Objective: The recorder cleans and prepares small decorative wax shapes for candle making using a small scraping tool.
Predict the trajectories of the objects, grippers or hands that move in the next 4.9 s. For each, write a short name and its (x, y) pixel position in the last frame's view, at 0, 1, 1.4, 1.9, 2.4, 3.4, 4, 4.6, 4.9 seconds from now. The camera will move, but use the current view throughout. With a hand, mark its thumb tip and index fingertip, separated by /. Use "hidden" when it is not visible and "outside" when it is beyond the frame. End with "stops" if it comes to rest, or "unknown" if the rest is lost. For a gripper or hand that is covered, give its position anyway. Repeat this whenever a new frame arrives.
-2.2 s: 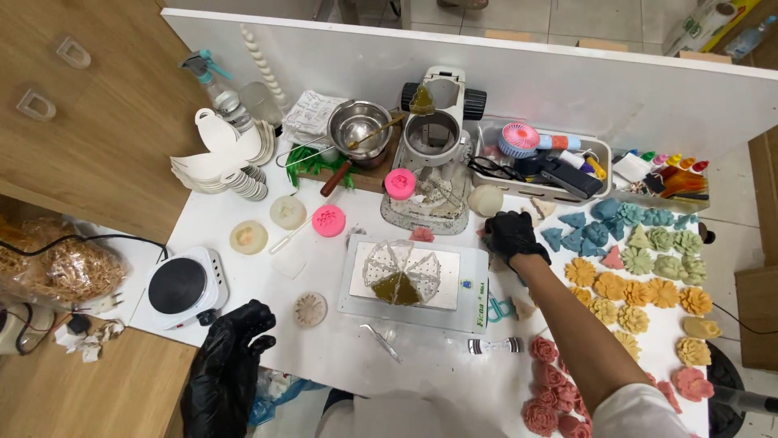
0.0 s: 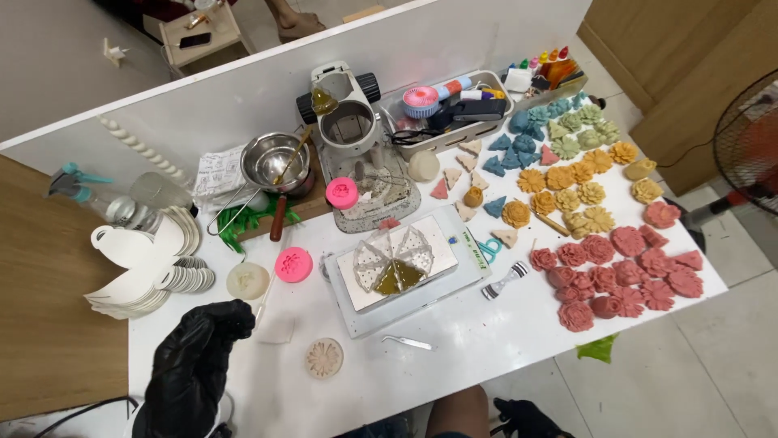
blue tree-shaped wax piece: (494, 165) (494, 165) (492, 157) (455, 217) (450, 225) (436, 239) (439, 229) (445, 235) (450, 231)
left hand: (197, 329)/(227, 314) (270, 333)/(283, 314) (291, 308)/(301, 293) (436, 230)/(449, 214) (430, 245)/(435, 227) (432, 255)/(424, 239) (444, 245)/(435, 227) (441, 252)/(433, 233) (453, 243)/(446, 226)

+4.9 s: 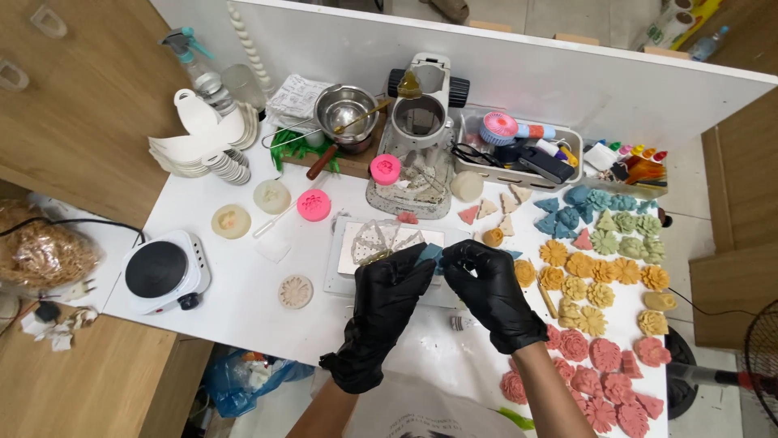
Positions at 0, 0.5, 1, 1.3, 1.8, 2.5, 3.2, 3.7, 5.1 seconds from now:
blue tree-shaped wax piece: (432, 255) (451, 258) (455, 254) (474, 254) (516, 228) stops
cream tree-shaped wax piece: (508, 203) (508, 203) (508, 203) (508, 203) (508, 203) (508, 203) (484, 242) (476, 261) (476, 264)
left hand: (428, 267)/(432, 249) (439, 265)/(431, 226) (436, 260)/(430, 228) (449, 264)/(454, 242) (371, 244)/(379, 225) (350, 225)/(353, 208) (474, 248)/(487, 234) (462, 256)/(476, 247) (478, 283)/(479, 248)
right hand: (448, 269)/(443, 260) (474, 267)/(466, 261) (515, 277)/(513, 249) (492, 274)/(486, 250) (531, 225)/(525, 216) (516, 208)/(517, 202) (514, 264)/(508, 251) (501, 290)/(492, 273) (496, 270)/(500, 257)

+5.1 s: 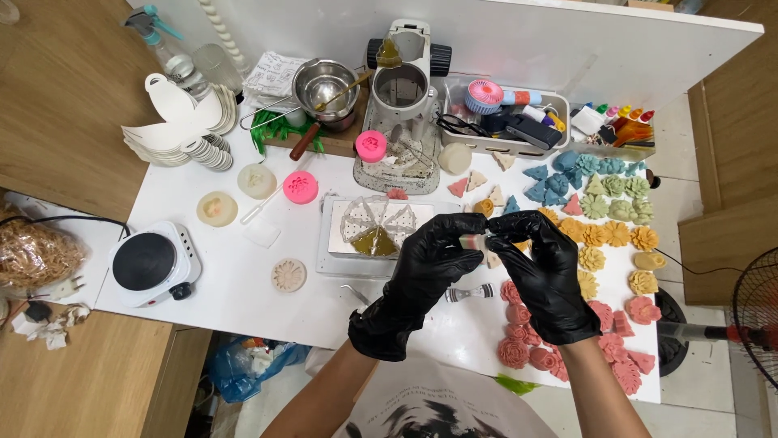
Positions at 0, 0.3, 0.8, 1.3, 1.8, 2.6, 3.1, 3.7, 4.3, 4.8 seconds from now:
cream tree-shaped wax piece: (472, 242) (475, 246) (478, 244) (482, 247) (373, 217) (203, 293) (119, 335) (254, 258) (292, 221) (324, 169)
curved metal tweezers: (355, 293) (355, 293) (355, 293) (355, 293) (355, 293) (355, 293) (346, 296) (309, 282) (287, 224) (296, 142)
left hand: (475, 259)/(475, 225) (478, 257)/(479, 225) (478, 255)/(479, 222) (467, 243)/(483, 219) (354, 211)/(377, 187) (176, 300)/(190, 269) (74, 353)/(91, 317) (177, 270)/(207, 251) (230, 251)/(233, 212) (274, 161)/(294, 150)
right hand: (493, 245)/(496, 232) (497, 242)/(498, 231) (503, 240)/(504, 226) (496, 250)/(494, 223) (560, 212)/(555, 199) (472, 305)/(464, 307) (361, 313)/(363, 300) (344, 309)/(337, 292) (333, 239)/(322, 217) (330, 154)/(323, 146)

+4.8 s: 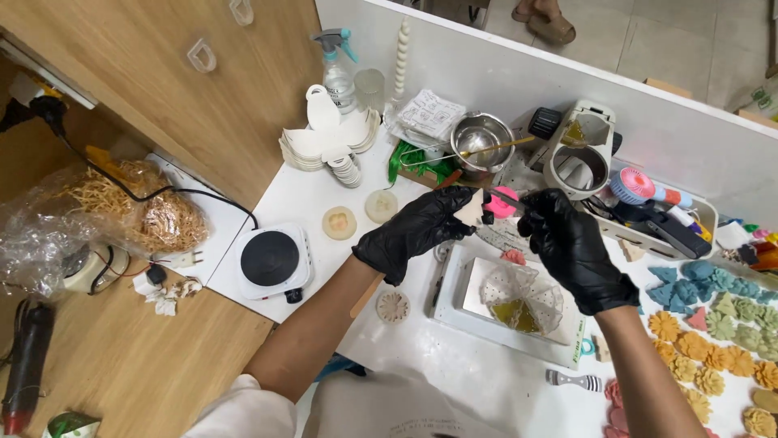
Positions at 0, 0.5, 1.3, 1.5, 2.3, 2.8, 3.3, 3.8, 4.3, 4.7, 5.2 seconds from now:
cream tree-shaped wax piece: (470, 211) (530, 285) (526, 295) (524, 294) (537, 303) (543, 308) (541, 306) (540, 302) (544, 301) (546, 298) (546, 291)
curved metal tweezers: (508, 201) (577, 276) (586, 312) (574, 323) (590, 352) (605, 342) (605, 345) (597, 355) (603, 356) (603, 359) (616, 366)
left hand: (457, 204)/(474, 196) (526, 267)/(552, 268) (531, 274)/(554, 281) (529, 274)/(549, 281) (537, 283)/(558, 291) (545, 291)/(571, 303) (550, 312)/(570, 304) (545, 278)/(569, 292) (546, 275)/(568, 288) (553, 275)/(577, 290) (545, 275)/(568, 278)
right hand: (532, 218)/(524, 208) (587, 304)/(578, 289) (577, 319)/(574, 302) (569, 322)/(566, 307) (578, 339)/(574, 325) (592, 338)/(581, 324) (586, 332)/(586, 321) (580, 339)/(577, 329) (582, 344)/(574, 332) (581, 346)/(572, 336) (579, 362)/(580, 348)

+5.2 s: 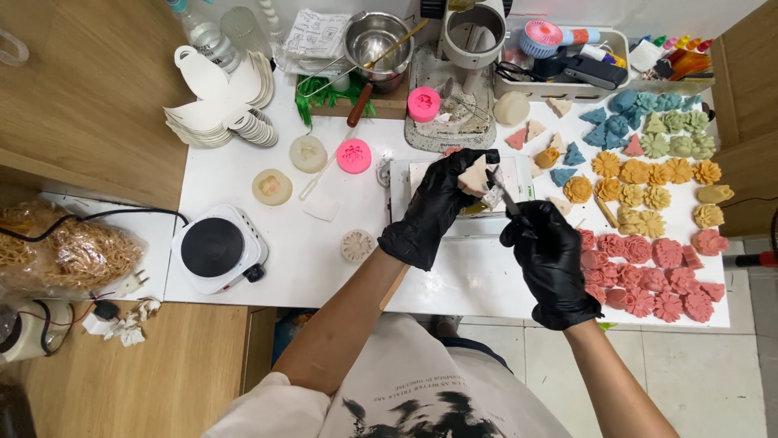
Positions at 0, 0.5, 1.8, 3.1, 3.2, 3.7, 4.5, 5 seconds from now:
cream tree-shaped wax piece: (474, 176) (490, 193) (495, 192) (482, 174) (480, 173) (479, 169) (477, 173) (473, 173)
curved metal tweezers: (506, 197) (508, 181) (508, 196) (495, 208) (508, 200) (506, 193) (493, 199) (491, 200)
left hand: (467, 161)/(490, 156) (481, 169)/(499, 174) (483, 173)/(501, 171) (470, 162)/(481, 161) (471, 162)/(480, 165) (468, 157)/(478, 161) (465, 160)/(477, 162) (454, 160)/(475, 162)
right hand: (518, 229)/(514, 216) (522, 209)/(523, 198) (523, 220)/(522, 205) (514, 229)/(516, 220) (520, 224)/(523, 215) (516, 218)/(518, 209) (508, 223)/(509, 211) (505, 222)/(503, 217)

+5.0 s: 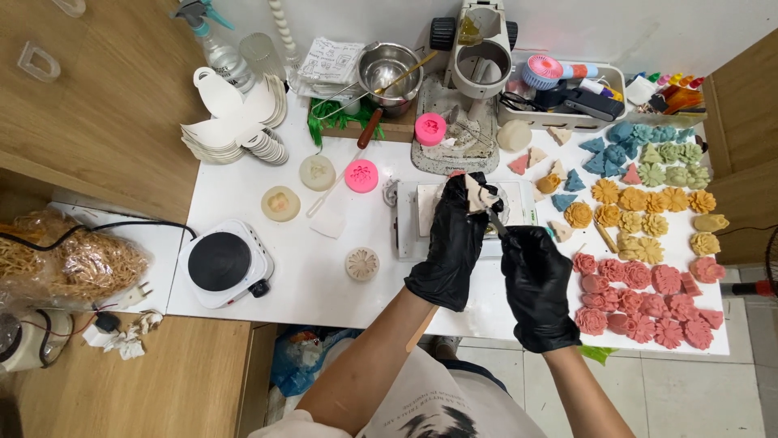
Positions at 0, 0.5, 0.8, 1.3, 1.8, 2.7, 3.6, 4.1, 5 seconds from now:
cream tree-shaped wax piece: (478, 195) (451, 222) (446, 225) (438, 218) (453, 193) (500, 213) (473, 224) (429, 225) (371, 226)
curved metal tweezers: (496, 221) (496, 223) (485, 234) (478, 241) (539, 248) (562, 197) (599, 247) (595, 232) (515, 209)
left hand: (459, 182)/(479, 184) (481, 230)/(485, 224) (470, 230)/(475, 228) (459, 223)/(464, 224) (449, 200)/(452, 184) (478, 173)/(517, 190) (478, 234)/(471, 209) (350, 230)/(340, 220) (309, 282)/(318, 273)
right hand: (509, 244)/(508, 238) (501, 243)/(500, 240) (489, 256)/(486, 254) (483, 272)/(478, 265) (542, 279)/(542, 275) (537, 236)/(550, 202) (604, 259)/(590, 259) (594, 240)/(599, 215) (528, 212)/(525, 209)

